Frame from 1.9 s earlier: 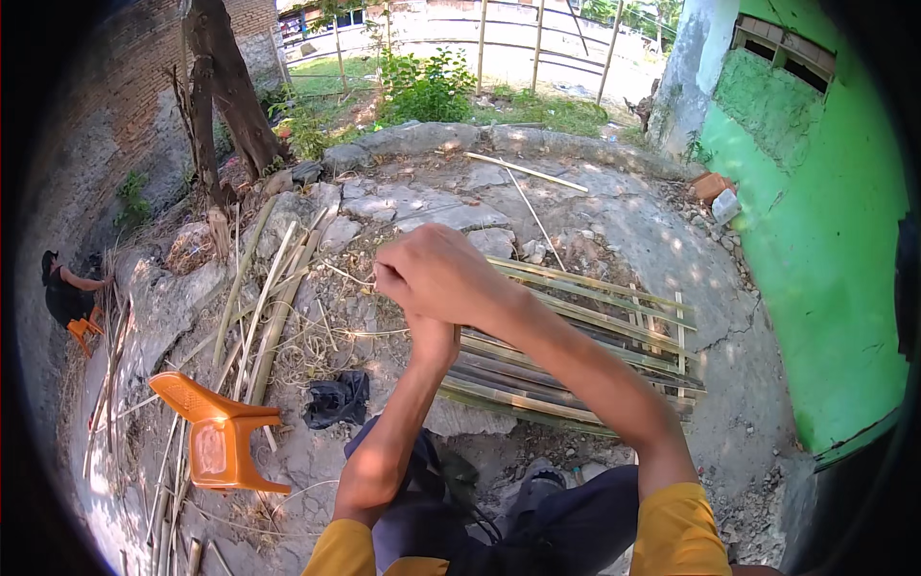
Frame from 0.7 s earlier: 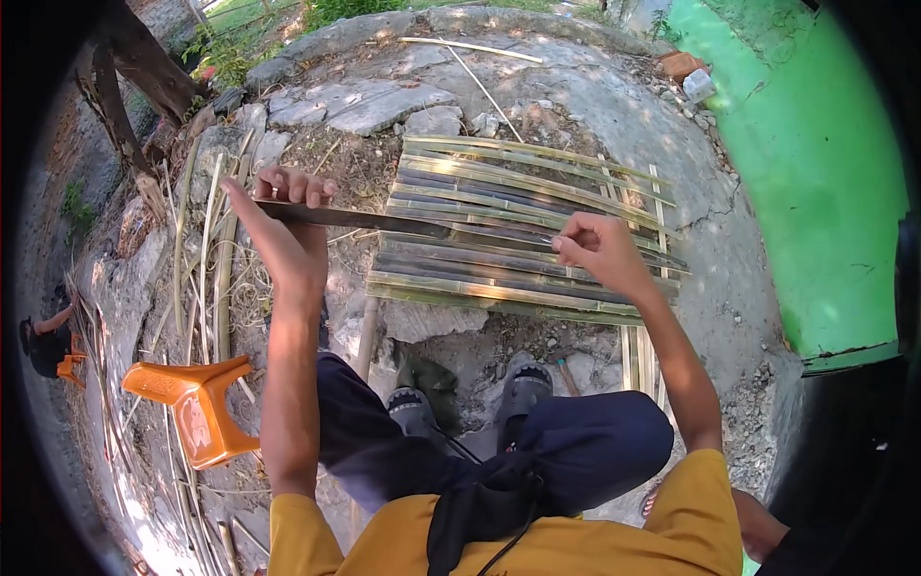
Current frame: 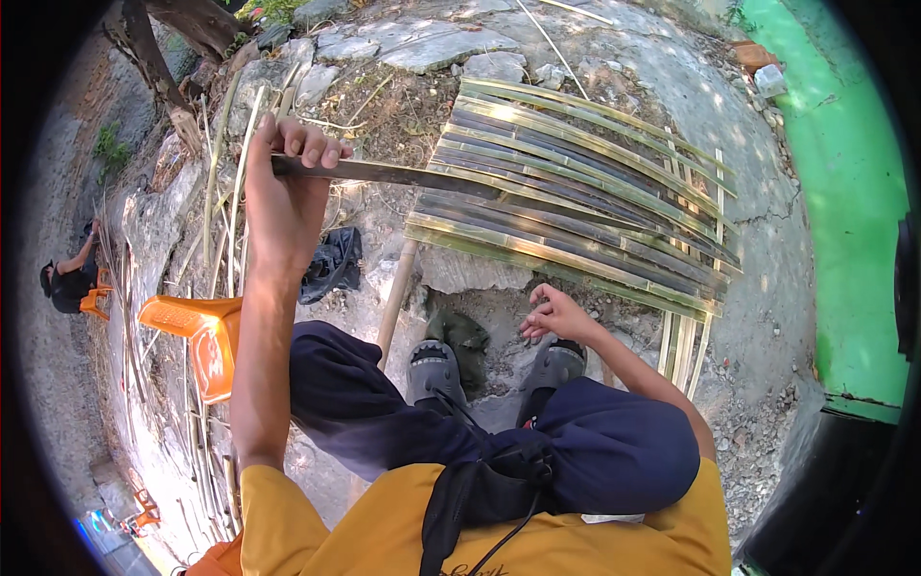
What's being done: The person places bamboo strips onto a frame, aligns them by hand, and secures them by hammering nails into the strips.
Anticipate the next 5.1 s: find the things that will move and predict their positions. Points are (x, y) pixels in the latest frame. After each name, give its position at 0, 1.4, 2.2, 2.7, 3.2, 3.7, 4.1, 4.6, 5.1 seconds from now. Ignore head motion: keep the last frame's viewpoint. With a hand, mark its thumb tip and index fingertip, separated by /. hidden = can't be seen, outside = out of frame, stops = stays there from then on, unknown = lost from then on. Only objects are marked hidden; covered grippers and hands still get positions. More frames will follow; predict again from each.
dark bamboo strip: (486, 192) (476, 175) (506, 193) (554, 295) (550, 289) (548, 286) (550, 288) (561, 301) (640, 367)
left hand: (271, 113)/(286, 148) (268, 97)/(305, 131) (269, 129)/(273, 153) (403, 244)/(402, 242) (402, 239)/(402, 240) (402, 236)/(405, 236) (409, 236)/(410, 236) (402, 240)/(405, 240) (398, 259)/(395, 244)
right hand: (531, 311)/(530, 303) (427, 264)/(422, 256) (635, 232)/(633, 211) (620, 312)/(616, 297) (620, 307)/(620, 296) (617, 304)/(621, 294) (617, 306)/(620, 293) (636, 326)/(637, 312) (695, 407)/(698, 398)

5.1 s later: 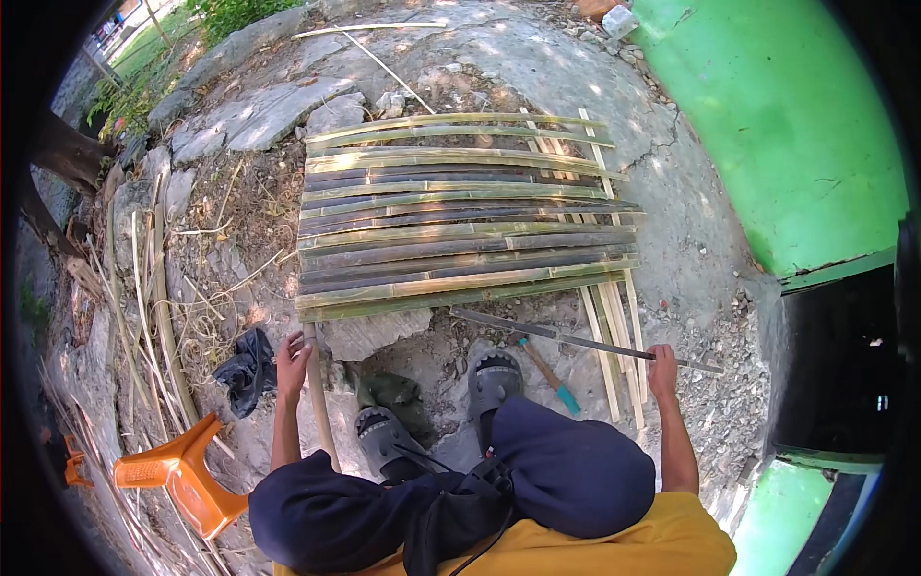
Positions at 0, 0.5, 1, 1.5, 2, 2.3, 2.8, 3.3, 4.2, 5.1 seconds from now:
dark bamboo strip: (583, 343) (623, 400) (594, 350) stops
bamboo slat fence panel: (463, 213) (463, 213) (463, 213) (456, 216) (444, 219) (441, 223) (436, 227) (465, 218) (498, 144) (440, 38)
left hand: (308, 342)/(301, 328) (308, 348)/(297, 332) (318, 353)/(307, 348) (292, 343)/(291, 356) (281, 345)/(279, 360) (292, 354)/(286, 367) (313, 367)/(293, 378) (334, 377)/(317, 386) (353, 365)/(346, 365) (355, 353)/(357, 356)
right hand: (652, 358)/(651, 349) (658, 438)/(663, 428) (579, 322)/(562, 317) (533, 288)/(513, 274) (526, 275)/(511, 260) (516, 315)/(520, 298) (510, 298)/(505, 292) (542, 291)/(549, 268) (581, 206)/(555, 201) outside

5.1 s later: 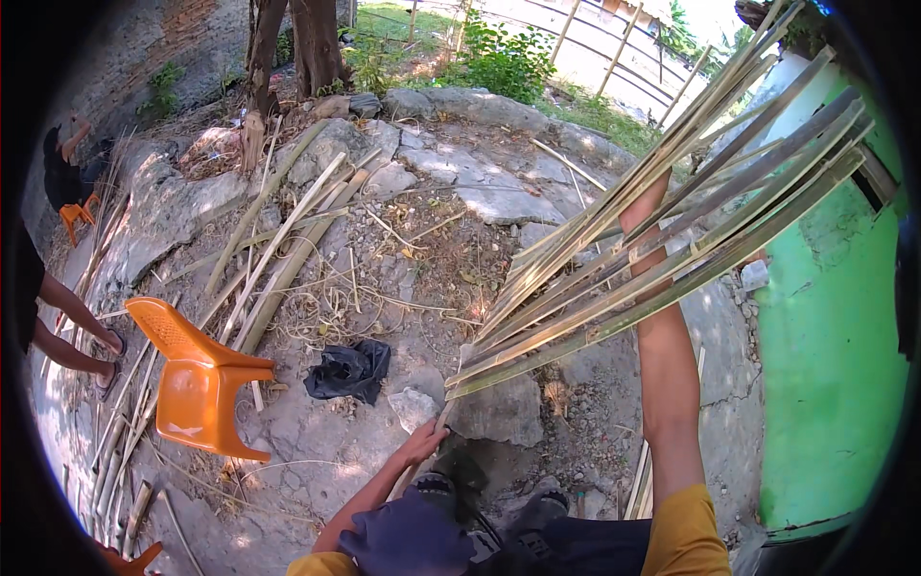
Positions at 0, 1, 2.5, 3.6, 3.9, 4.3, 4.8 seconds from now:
bamboo slat fence panel: (648, 238) (420, 198) (383, 246) (422, 291) (415, 292) stops
left hand: (450, 426)/(442, 428) (430, 417)/(426, 428) (400, 409)/(396, 428) (448, 447)/(439, 440) (471, 438)/(474, 411) (467, 440)/(472, 420) (468, 450)/(465, 409)
right hand: (673, 154)/(655, 146) (577, 147)/(576, 141) (459, 328)/(462, 336) (589, 387)/(593, 372) (608, 484)/(609, 470) (581, 538)/(590, 525) (569, 538)/(582, 523)

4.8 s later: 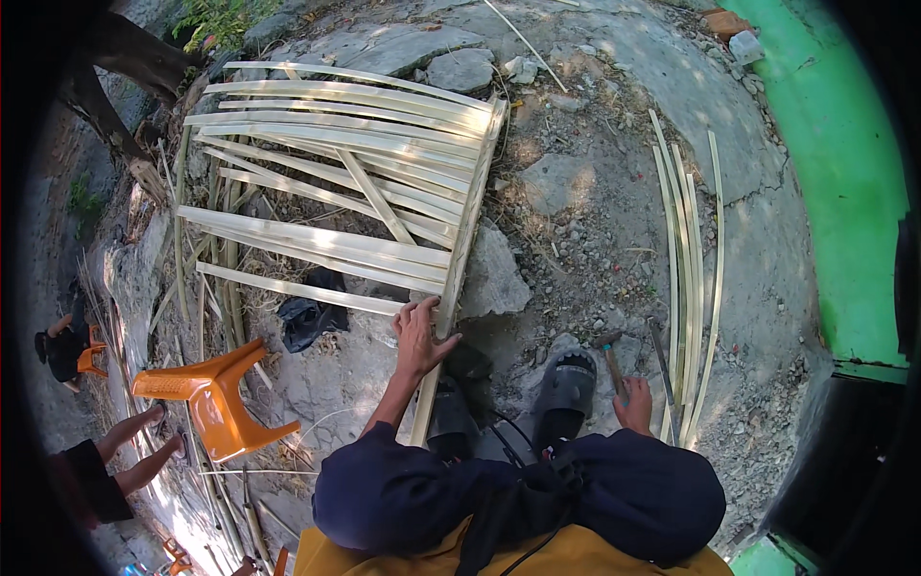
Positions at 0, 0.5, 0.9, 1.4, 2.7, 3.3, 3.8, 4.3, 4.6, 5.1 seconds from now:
bamboo slat fence panel: (350, 190) (350, 190) (350, 190) (341, 185) (331, 192) (346, 192) (348, 192) (343, 190) (343, 189) (334, 193)
left hand: (459, 335)/(434, 293) (431, 309)/(415, 290) (353, 260)/(356, 260) (365, 239)/(362, 240) (369, 253)/(358, 245) (361, 254)/(348, 248) (368, 250)/(352, 244) (354, 262)/(349, 251) (362, 264)/(351, 253) (337, 258)/(350, 252)
right hand: (616, 396)/(625, 375) (555, 350)/(550, 331) (507, 294)/(497, 279) (397, 218)/(402, 200) (383, 233)/(367, 222) (368, 248)/(369, 239) (444, 233)/(432, 219) (431, 270)/(420, 244) (387, 283)/(365, 227) (390, 285)/(373, 228)

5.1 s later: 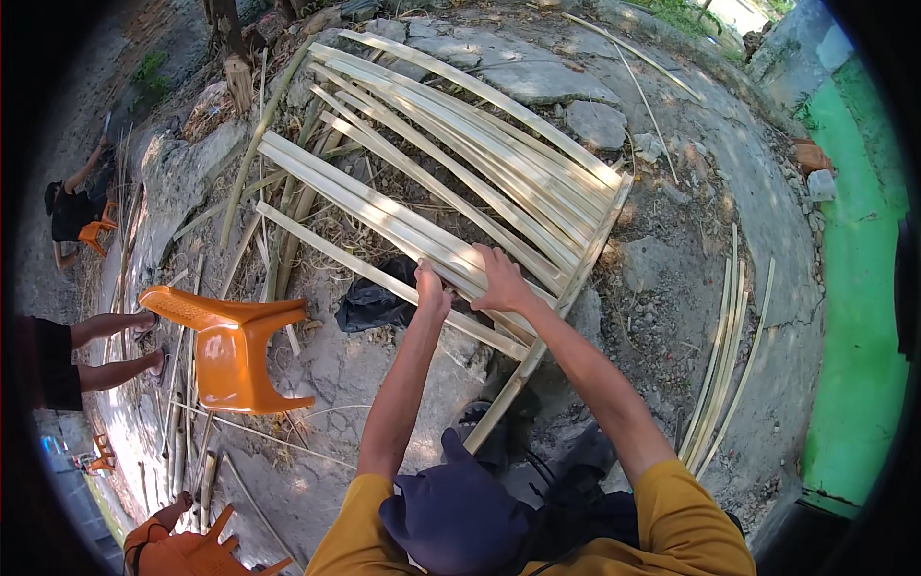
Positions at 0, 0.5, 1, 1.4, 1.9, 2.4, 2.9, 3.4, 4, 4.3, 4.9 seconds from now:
bamboo slat fence panel: (439, 187) (438, 189) (464, 197) (466, 196) (487, 196) (465, 199) (458, 207) stops
hammer with teal grip: (638, 454) (638, 454) (638, 454) (638, 454) (638, 454) (645, 444) (590, 362) (580, 360) (577, 366) (577, 358) (575, 357)
left hand: (422, 253)/(433, 251) (437, 270)/(438, 257) (454, 285)/(428, 263) (497, 393)/(483, 380) (485, 388)/(482, 387) (484, 379)/(479, 386) (490, 382)/(484, 387) (496, 381)/(489, 380) (497, 381)/(492, 378) (497, 383)/(507, 362) (493, 385)/(505, 364)
right hand: (474, 303)/(478, 241) (480, 303)/(483, 240) (546, 279)/(537, 254) (643, 374)/(636, 357) (648, 464)/(658, 456) (633, 460)/(641, 455) (593, 380)/(594, 369) (583, 372)/(586, 368) (580, 374)/(585, 368) (575, 369)/(579, 363) (577, 367)/(582, 363)

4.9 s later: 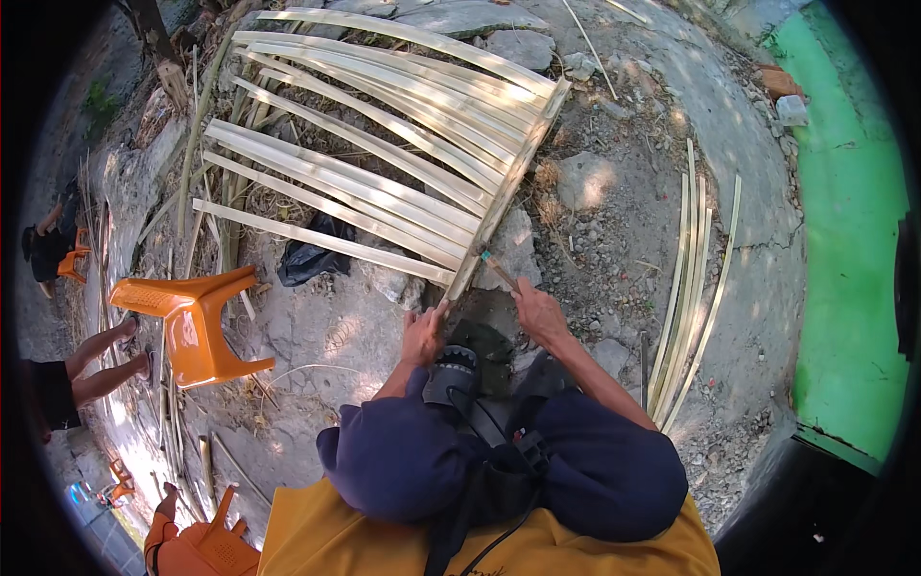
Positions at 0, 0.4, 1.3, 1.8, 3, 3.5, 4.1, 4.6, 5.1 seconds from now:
hammer with teal grip: (507, 279) (512, 269) (507, 297) (492, 311) (524, 324) (506, 324) (489, 320) (489, 319) (507, 307)
left hand: (438, 320)/(446, 297) (438, 320)/(447, 295) (437, 323)/(444, 297) (440, 317)/(440, 299) (354, 229)/(349, 228) (354, 224)/(321, 220) (419, 208)/(404, 178) stops
right hand: (516, 291)/(521, 287) (518, 276)/(525, 272) (512, 306)/(517, 301) (503, 319)/(509, 313) (527, 334)/(534, 330) (514, 332)/(521, 328) (494, 328)/(503, 322) (496, 323)/(506, 318) (512, 317)/(514, 304)

